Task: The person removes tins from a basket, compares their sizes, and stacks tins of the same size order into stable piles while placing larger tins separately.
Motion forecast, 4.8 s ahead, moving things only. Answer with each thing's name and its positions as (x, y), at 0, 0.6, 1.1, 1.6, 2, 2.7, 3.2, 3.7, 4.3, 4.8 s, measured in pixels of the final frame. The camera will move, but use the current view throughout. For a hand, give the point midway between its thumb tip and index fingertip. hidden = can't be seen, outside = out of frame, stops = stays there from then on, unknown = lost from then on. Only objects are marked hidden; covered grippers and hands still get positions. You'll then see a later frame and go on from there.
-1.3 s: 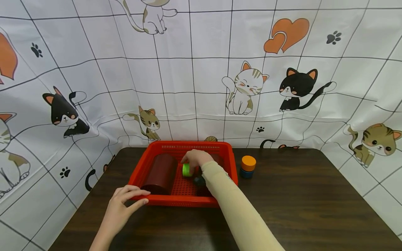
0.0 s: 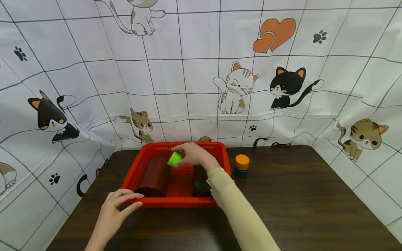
small green tin: (175, 160) (183, 152) (201, 147) (217, 143) (226, 144) (239, 149) (242, 149) (243, 152) stops
right hand: (172, 158) (181, 151) (199, 145) (216, 143) (225, 145) (237, 148) (241, 149) (243, 152) stops

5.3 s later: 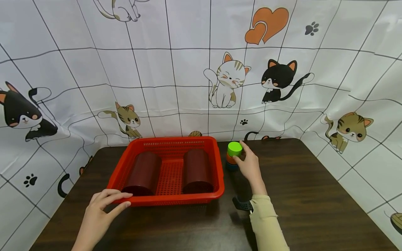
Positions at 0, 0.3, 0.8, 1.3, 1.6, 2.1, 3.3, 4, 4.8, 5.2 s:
right hand: (235, 148) (235, 148) (235, 148) (235, 148) (235, 148) (238, 144) (202, 124) (188, 136) (184, 161) (178, 162)

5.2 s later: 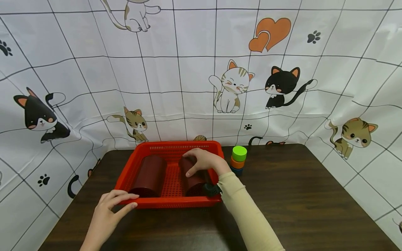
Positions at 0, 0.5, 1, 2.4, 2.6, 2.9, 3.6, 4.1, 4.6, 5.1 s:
large maroon tin: (194, 175) (193, 175) (192, 175) (192, 171) (192, 169) (192, 164) (192, 161) (195, 158) (205, 155) (218, 152)
right hand: (183, 165) (184, 160) (185, 161) (187, 160) (187, 158) (190, 153) (194, 149) (199, 147) (209, 146) (221, 144)

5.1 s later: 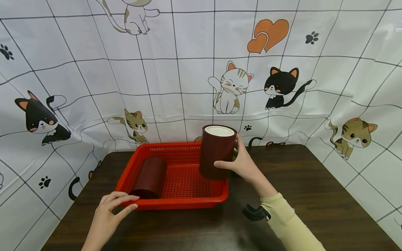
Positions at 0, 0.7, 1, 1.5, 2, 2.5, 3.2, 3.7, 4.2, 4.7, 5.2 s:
large maroon tin: (217, 153) (249, 156) (257, 156) (269, 155) (276, 156) (272, 158) (268, 159) (265, 159) stops
right hand: (220, 145) (251, 150) (259, 151) (272, 151) (278, 152) (275, 152) (270, 155) stops

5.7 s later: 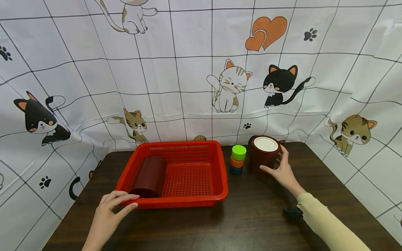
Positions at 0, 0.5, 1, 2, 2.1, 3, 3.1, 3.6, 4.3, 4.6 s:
right hand: (267, 155) (268, 155) (268, 155) (277, 146) (278, 144) (247, 128) (241, 128) (213, 129) (178, 140) (167, 146)

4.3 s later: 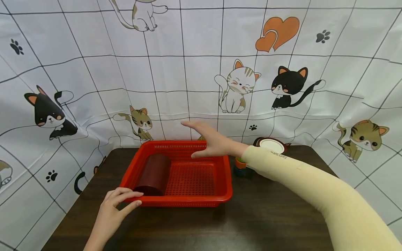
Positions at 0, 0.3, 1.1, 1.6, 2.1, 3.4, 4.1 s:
right hand: (184, 139) (173, 145) (154, 170) (151, 179) (150, 182) (158, 174) (162, 173)

